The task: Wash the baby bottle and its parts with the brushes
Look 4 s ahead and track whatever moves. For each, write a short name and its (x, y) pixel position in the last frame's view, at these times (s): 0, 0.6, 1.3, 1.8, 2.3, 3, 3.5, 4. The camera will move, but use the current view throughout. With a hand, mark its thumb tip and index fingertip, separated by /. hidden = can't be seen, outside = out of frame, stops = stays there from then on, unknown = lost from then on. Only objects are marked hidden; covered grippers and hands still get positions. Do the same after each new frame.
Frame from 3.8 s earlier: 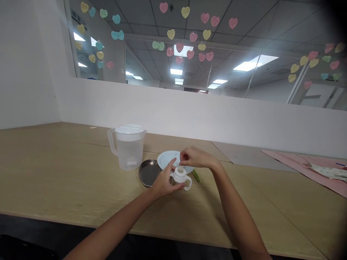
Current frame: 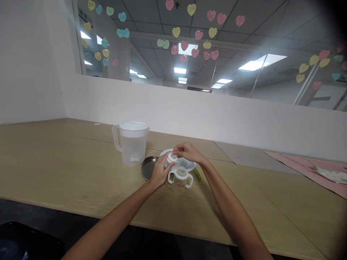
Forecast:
translucent plastic pitcher: (133, 144) (133, 144) (133, 144) (133, 144) (134, 142) (149, 141) (151, 143) (151, 144)
clear silicone nipple: (173, 155) (177, 154) (185, 158) hidden hidden hidden hidden hidden
left hand: (173, 162)/(173, 153) (174, 164)/(173, 153) (172, 164)/(169, 158) (148, 148)/(133, 141) (144, 149)/(123, 141) (150, 155)/(139, 139) (151, 156)/(142, 141) (152, 157)/(143, 141)
right hand: (175, 153)/(173, 155) (176, 153)/(174, 154) (187, 161)/(186, 158) (194, 154)/(194, 157) (211, 163)/(208, 166) stops

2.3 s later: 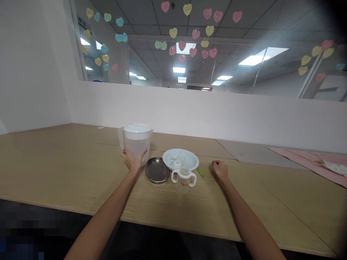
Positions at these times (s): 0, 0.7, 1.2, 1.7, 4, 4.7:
translucent plastic pitcher: (137, 144) (152, 143) (154, 144) (154, 145) (151, 140) (135, 142)
left hand: (147, 150)/(126, 143) (154, 156)/(142, 141) (155, 157)/(145, 142) (155, 158)/(146, 142) (154, 156)/(135, 141) (145, 150)/(123, 145)

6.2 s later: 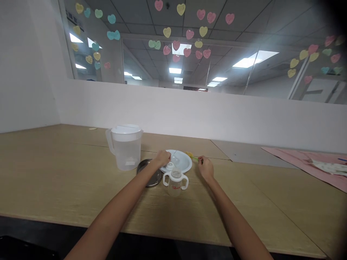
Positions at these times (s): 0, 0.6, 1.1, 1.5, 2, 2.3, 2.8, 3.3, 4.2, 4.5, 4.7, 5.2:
yellow sponge brush with green handle: (195, 158) (200, 152) (197, 152) (187, 154) (187, 154) stops
thin bottle straw with white tip: (172, 155) (171, 155) (170, 154) (170, 156) (169, 155) (168, 156) (168, 156) (167, 155) (166, 155) (166, 156) (166, 156) (165, 152)
left hand: (168, 160)/(169, 162) (171, 157)/(166, 155) (169, 156)/(168, 154) (169, 158)/(170, 157) (169, 158)/(169, 157) (168, 157)/(168, 157) (167, 156)/(168, 159) (165, 156)/(166, 164) (168, 156)/(167, 159) (169, 157)/(166, 159) (169, 157)/(167, 158) (162, 152)/(166, 154)
right hand: (201, 160)/(198, 160) (207, 157)/(203, 155) (207, 153)/(207, 153) (204, 152)/(203, 155) stops

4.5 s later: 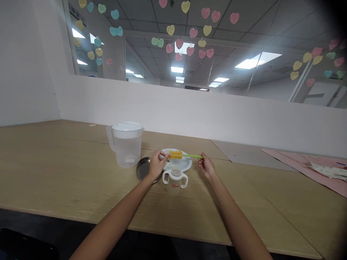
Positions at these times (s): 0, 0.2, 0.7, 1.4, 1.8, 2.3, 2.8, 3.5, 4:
yellow sponge brush with green handle: (185, 155) (186, 155) (185, 155) (191, 154) (194, 155) (188, 158) (190, 159) (192, 153) (192, 151)
thin bottle straw with white tip: (166, 154) (166, 154) (165, 150) hidden hidden (143, 168) stops
clear plastic bottle cap: (174, 159) (174, 159) (174, 159) (174, 159) (174, 159) (174, 159) (170, 159) (170, 150) (168, 152)
left hand: (169, 156)/(166, 157) (169, 155)/(167, 157) (162, 150)/(166, 152) (151, 153)/(153, 159) (152, 155)/(150, 157) (169, 161)/(169, 163) (170, 162)/(170, 159) (166, 156)/(166, 154) (169, 157)/(164, 151)
right hand: (201, 153)/(200, 155) (202, 153)/(201, 155) (202, 153)/(201, 155) (208, 153)/(206, 156) (208, 150)/(205, 154) (203, 151)/(199, 155) (206, 152)/(203, 157) (212, 151)/(208, 155) (209, 151)/(206, 154)

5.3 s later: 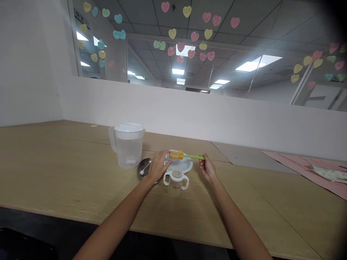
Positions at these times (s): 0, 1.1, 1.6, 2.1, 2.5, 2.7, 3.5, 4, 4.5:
yellow sponge brush with green handle: (187, 156) (192, 156) (194, 157) (186, 157) (188, 156) (187, 156) stops
right hand: (204, 152)/(201, 156) (211, 153)/(208, 158) (215, 151)/(211, 156) (204, 152)/(200, 156) stops

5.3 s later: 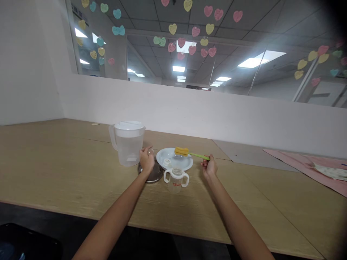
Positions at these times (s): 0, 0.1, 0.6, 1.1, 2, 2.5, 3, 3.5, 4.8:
yellow sponge brush with green handle: (191, 154) (191, 154) (191, 155) (188, 161) (188, 161) (190, 158) stops
clear silicone nipple: hidden hidden hidden hidden hidden (168, 158) (166, 157) (166, 156) (157, 155)
left hand: (151, 152)/(152, 147) (151, 153)/(153, 148) (151, 156)/(153, 152) (168, 159)/(170, 161) (171, 159)/(171, 163) (170, 158)/(170, 158) (168, 157)/(169, 153) (169, 157)/(169, 153) (155, 157)/(159, 157)

